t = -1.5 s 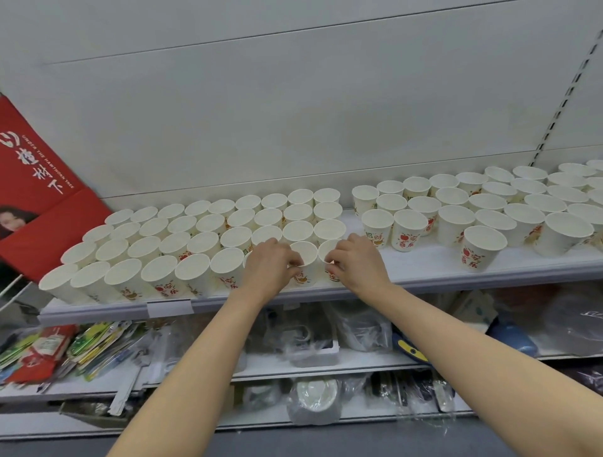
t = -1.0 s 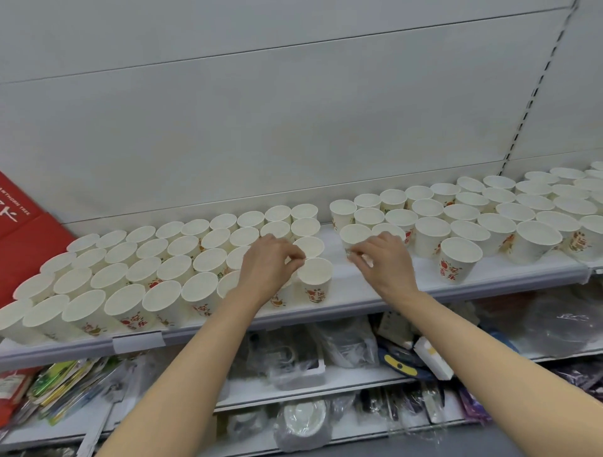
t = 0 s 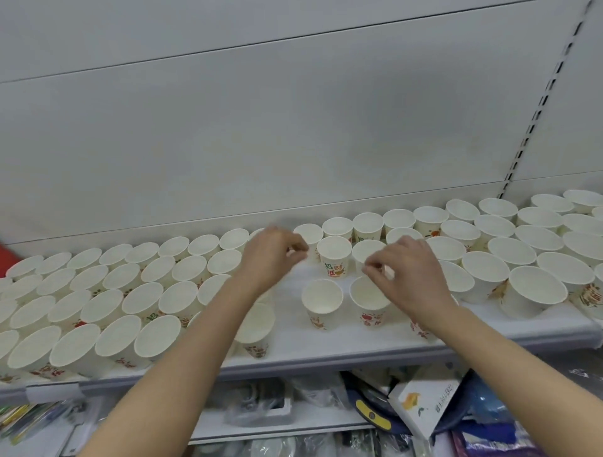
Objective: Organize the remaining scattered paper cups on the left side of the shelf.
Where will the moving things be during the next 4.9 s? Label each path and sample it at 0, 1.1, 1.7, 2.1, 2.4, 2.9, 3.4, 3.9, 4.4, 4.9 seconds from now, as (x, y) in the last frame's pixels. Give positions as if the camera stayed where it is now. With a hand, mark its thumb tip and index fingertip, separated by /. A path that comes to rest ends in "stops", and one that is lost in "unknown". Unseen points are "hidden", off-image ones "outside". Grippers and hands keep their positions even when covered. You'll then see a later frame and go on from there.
white paper cup with red print: (322, 302) (323, 299) (295, 290) (294, 290) (288, 284) stops
white paper cup with red print: (370, 301) (370, 301) (370, 301) (372, 301) (337, 309) (303, 317) (296, 321) stops
white paper cup with red print: (334, 255) (302, 260) (292, 258) stops
white paper cup with red print: (429, 320) (429, 320) (429, 320) (429, 320) (429, 320) (431, 313) (356, 311) (346, 294) (330, 266) (328, 260)
white paper cup with red print: (337, 229) (337, 229) (337, 229) (337, 229) (337, 229) (337, 229) (337, 229) (337, 239) (327, 234) (325, 233)
left hand: (307, 252)/(307, 248) (324, 317)/(322, 306) (281, 315)/(283, 311) (304, 297)/(303, 282) (332, 322)/(336, 301) (301, 323)/(295, 319) (297, 317)/(294, 303) (331, 240)/(332, 240) (319, 236)/(326, 233) (312, 241)/(315, 225)
right hand: (364, 263)/(370, 266) (313, 267)/(311, 267) (342, 251)/(340, 254) (366, 325)/(375, 317) (338, 320)/(344, 316) (430, 326)/(439, 324) (358, 318)/(365, 318) (350, 299)/(355, 299) (332, 270)/(336, 270) (331, 271)/(329, 262)

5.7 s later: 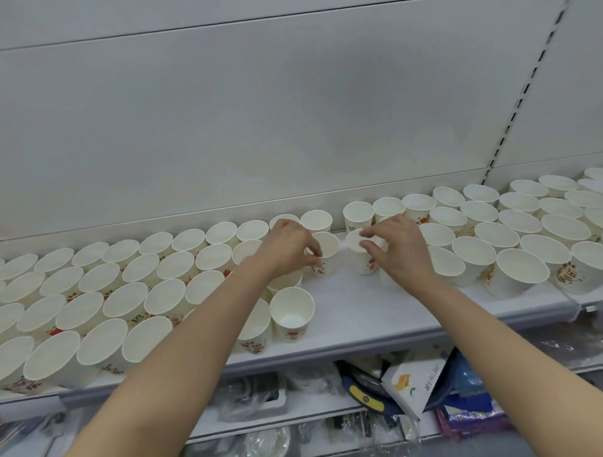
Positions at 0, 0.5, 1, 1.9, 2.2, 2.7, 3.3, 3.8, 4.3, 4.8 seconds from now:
white paper cup with red print: (292, 313) (292, 313) (292, 313) (296, 312) (297, 315) (300, 312) (303, 321) stops
white paper cup with red print: (363, 251) (364, 251) (352, 255) (325, 272) stops
white paper cup with red print: (399, 261) (399, 261) (397, 267) (339, 315) (337, 317) (334, 309) (340, 307) stops
left hand: (322, 257)/(321, 252) (374, 254)/(372, 242) (349, 255)/(349, 253) (308, 324)/(299, 307) (313, 325)/(304, 299) (319, 327)/(292, 276) (344, 235)/(340, 218) (357, 219)/(360, 219) (350, 220)/(351, 216) (386, 229)/(384, 221)
right hand: (363, 241)/(365, 236) (440, 276)/(444, 265) (407, 275)/(410, 271) (341, 324)/(340, 319) (333, 331)/(333, 309) (324, 324)/(333, 272) (393, 245)/(390, 237) (408, 212)/(398, 206) (381, 219)/(381, 219) (406, 206)/(402, 207)

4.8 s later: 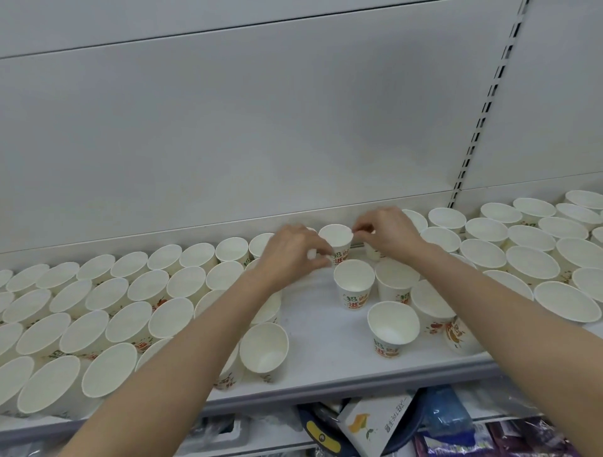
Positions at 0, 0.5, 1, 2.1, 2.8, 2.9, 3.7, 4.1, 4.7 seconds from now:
white paper cup with red print: (354, 283) (324, 282) (307, 284) (299, 281) (299, 281) (299, 281) hidden hidden hidden
white paper cup with red print: (396, 280) (392, 278) (344, 281) (344, 268) (344, 268) (344, 268) hidden hidden hidden
white paper cup with red print: (392, 328) (392, 328) (392, 328) (381, 327) (311, 303) (312, 305) hidden hidden hidden
white paper cup with red print: (432, 307) (432, 307) hidden (430, 307) (350, 305) stops
white paper cup with red print: hidden (403, 254) (403, 254) (403, 254) (403, 254) (403, 254) (404, 258) (395, 277) (390, 279)
white paper cup with red print: hidden (410, 224) (410, 224) (410, 224) (410, 224) (410, 224) (410, 224) (409, 228) (405, 236)
left hand: (331, 259)/(331, 251) (324, 281)/(325, 279) (305, 283)/(306, 279) (382, 333)/(377, 327) (320, 315)/(314, 306) (322, 312)/(315, 306) (405, 257)/(407, 256) (394, 278)/(395, 277) (374, 235)/(373, 236)
right hand: (359, 232)/(355, 233) (386, 291)/(395, 289) (344, 285)/(342, 266) (432, 327)/(435, 315) (352, 321)/(352, 307) (348, 318)/(349, 309) (421, 240)/(427, 243) (432, 222)/(431, 223) (412, 228)/(408, 233)

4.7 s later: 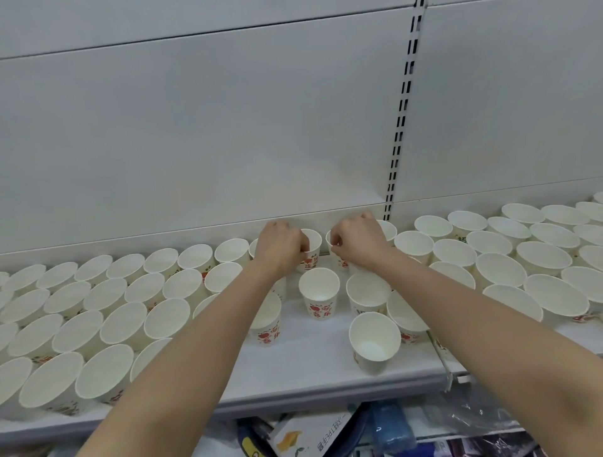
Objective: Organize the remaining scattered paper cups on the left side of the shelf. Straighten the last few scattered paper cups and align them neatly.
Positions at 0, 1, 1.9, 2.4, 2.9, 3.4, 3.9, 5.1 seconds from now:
white paper cup with red print: (319, 292) (323, 290) (211, 309) (214, 365) (217, 359) (214, 366) (221, 364) (221, 367)
white paper cup with red print: hidden (359, 258) (298, 311) (259, 365) (260, 362) (256, 361) (270, 360) (264, 357)
left hand: (304, 247)/(305, 248) (334, 301)/(320, 259) (218, 323)/(204, 269) (217, 390)/(206, 329) (207, 382)/(204, 363) (211, 381)/(207, 373) (217, 383)/(211, 379) (220, 379)/(195, 332)
right hand: (342, 241)/(339, 245) (341, 264)/(369, 243) (265, 310)/(303, 270) (224, 374)/(275, 329) (244, 390)/(288, 328) (238, 380)/(283, 332) (255, 375)/(292, 328) (260, 379)/(288, 324)

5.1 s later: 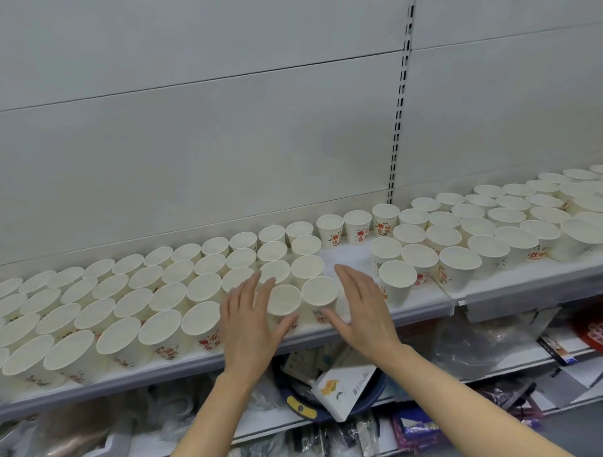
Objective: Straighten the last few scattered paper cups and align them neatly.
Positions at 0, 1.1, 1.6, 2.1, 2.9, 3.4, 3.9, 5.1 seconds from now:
white paper cup with red print: (384, 219) (384, 219) (384, 220) (375, 221) (371, 219) stops
white paper cup with red print: (413, 219) (413, 219) (414, 217) (410, 210) hidden hidden hidden (433, 191)
white paper cup with red print: hidden (427, 201) hidden hidden (436, 199) (443, 193) (445, 192) (451, 188)
left hand: (294, 310)/(269, 281) (338, 230)/(335, 222) (388, 217)/(387, 216) (379, 221)/(379, 216) (429, 210)/(421, 193) (426, 199)/(429, 201) (432, 208)/(427, 205) (393, 253)/(387, 244)
right hand: (324, 305)/(340, 265) (358, 225)/(354, 222) (424, 216)/(407, 205) (410, 220)/(401, 204) (449, 202)/(444, 190) (438, 204)/(453, 195) (441, 203)/(456, 198) (394, 239)/(391, 218)

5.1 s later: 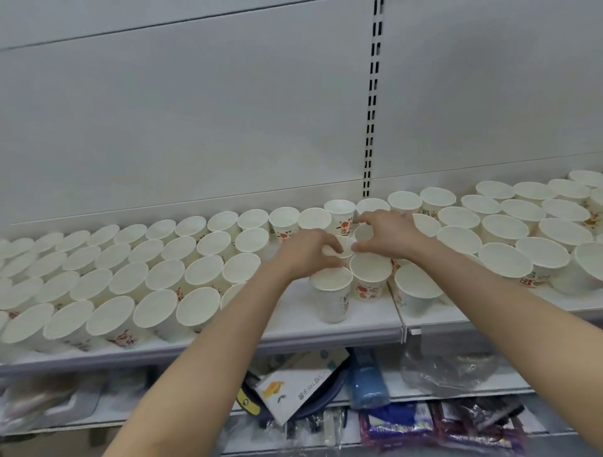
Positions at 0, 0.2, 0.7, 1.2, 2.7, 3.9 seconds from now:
white paper cup with red print: (315, 221) (315, 221) (315, 221) (287, 217) (319, 220) (313, 217)
white paper cup with red print: (341, 250) (328, 250) (284, 254) (284, 254) (284, 254) (286, 245)
white paper cup with red print: (367, 236) (364, 235) (314, 226) (312, 226) (344, 246) (329, 247)
left hand: (342, 262)/(341, 249) (327, 253)/(327, 252) (290, 229)/(285, 221) (291, 222)/(290, 217) (321, 221)/(321, 209) (290, 250)/(284, 244)
right hand: (349, 244)/(354, 218) (350, 240)/(359, 216) (318, 237)/(315, 204) (310, 235)/(314, 209) (338, 208)/(345, 193) (323, 256)/(331, 228)

